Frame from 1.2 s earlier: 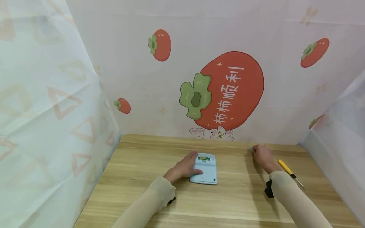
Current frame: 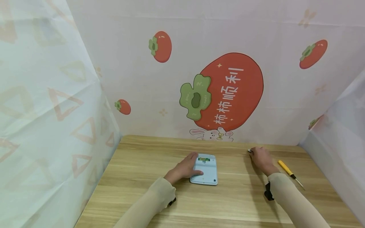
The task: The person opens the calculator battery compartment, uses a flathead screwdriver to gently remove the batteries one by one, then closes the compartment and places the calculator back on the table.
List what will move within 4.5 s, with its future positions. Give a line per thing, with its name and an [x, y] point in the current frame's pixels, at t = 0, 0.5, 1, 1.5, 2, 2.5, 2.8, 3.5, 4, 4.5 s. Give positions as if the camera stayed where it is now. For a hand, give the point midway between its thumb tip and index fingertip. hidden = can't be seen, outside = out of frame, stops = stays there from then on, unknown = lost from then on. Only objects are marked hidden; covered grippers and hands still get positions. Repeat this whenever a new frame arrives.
right hand: [248, 154] [248, 154] [248, 154] [252, 148] [255, 147] [259, 149] [263, 151] [270, 156] [274, 158] [277, 159]

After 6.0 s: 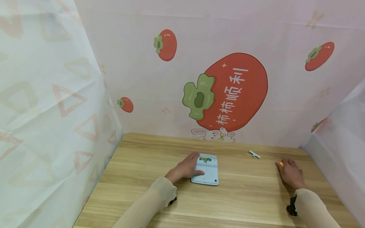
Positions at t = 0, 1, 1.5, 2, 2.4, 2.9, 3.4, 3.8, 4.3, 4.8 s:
yellow-handled screwdriver: [282, 164] [281, 163] [283, 162] [284, 161] [285, 160] [287, 156] [288, 153] [285, 152] [282, 151] [283, 151]
right hand: [280, 162] [280, 163] [281, 164] [283, 164] [284, 164] [282, 160] [282, 154] [280, 150] [275, 149] [276, 151]

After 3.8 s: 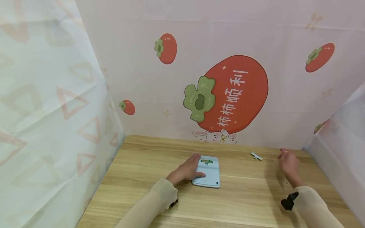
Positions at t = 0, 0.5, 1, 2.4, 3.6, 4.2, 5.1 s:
yellow-handled screwdriver: [286, 154] [282, 152] [282, 152] [261, 160] [242, 159] [232, 159] [224, 156]
right hand: [282, 152] [277, 151] [278, 152] [269, 146] [250, 146] [240, 146] [231, 143]

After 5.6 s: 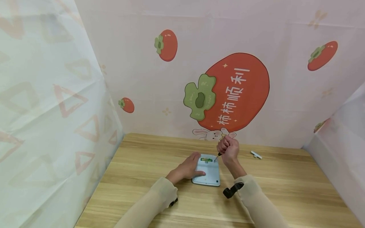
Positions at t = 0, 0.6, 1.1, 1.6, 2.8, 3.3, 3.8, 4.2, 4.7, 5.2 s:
right hand: [226, 141] [224, 142] [219, 143] [215, 143] [218, 143] [220, 143] [221, 143] [222, 143] [231, 144] [224, 144]

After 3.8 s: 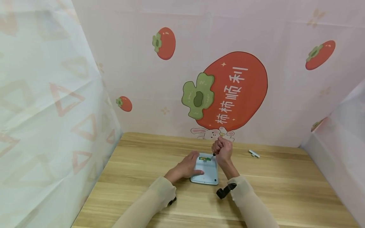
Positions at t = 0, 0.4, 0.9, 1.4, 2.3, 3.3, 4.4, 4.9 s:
right hand: [219, 142] [220, 142] [229, 143] [222, 143] [211, 144] [218, 141] [230, 143] [229, 143]

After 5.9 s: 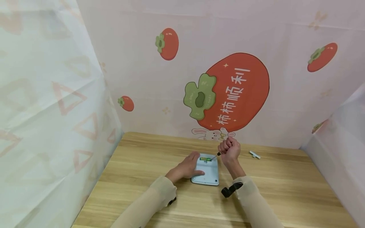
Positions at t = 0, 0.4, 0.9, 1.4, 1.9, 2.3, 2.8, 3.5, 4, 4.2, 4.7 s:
yellow-handled screwdriver: [220, 153] [221, 152] [225, 153] [233, 156] [242, 160] [252, 166] [269, 175] hidden hidden hidden hidden
right hand: [228, 142] [230, 140] [232, 139] [232, 138] [237, 142] [243, 145] [256, 148] [275, 151] [287, 154] [289, 156] [295, 161]

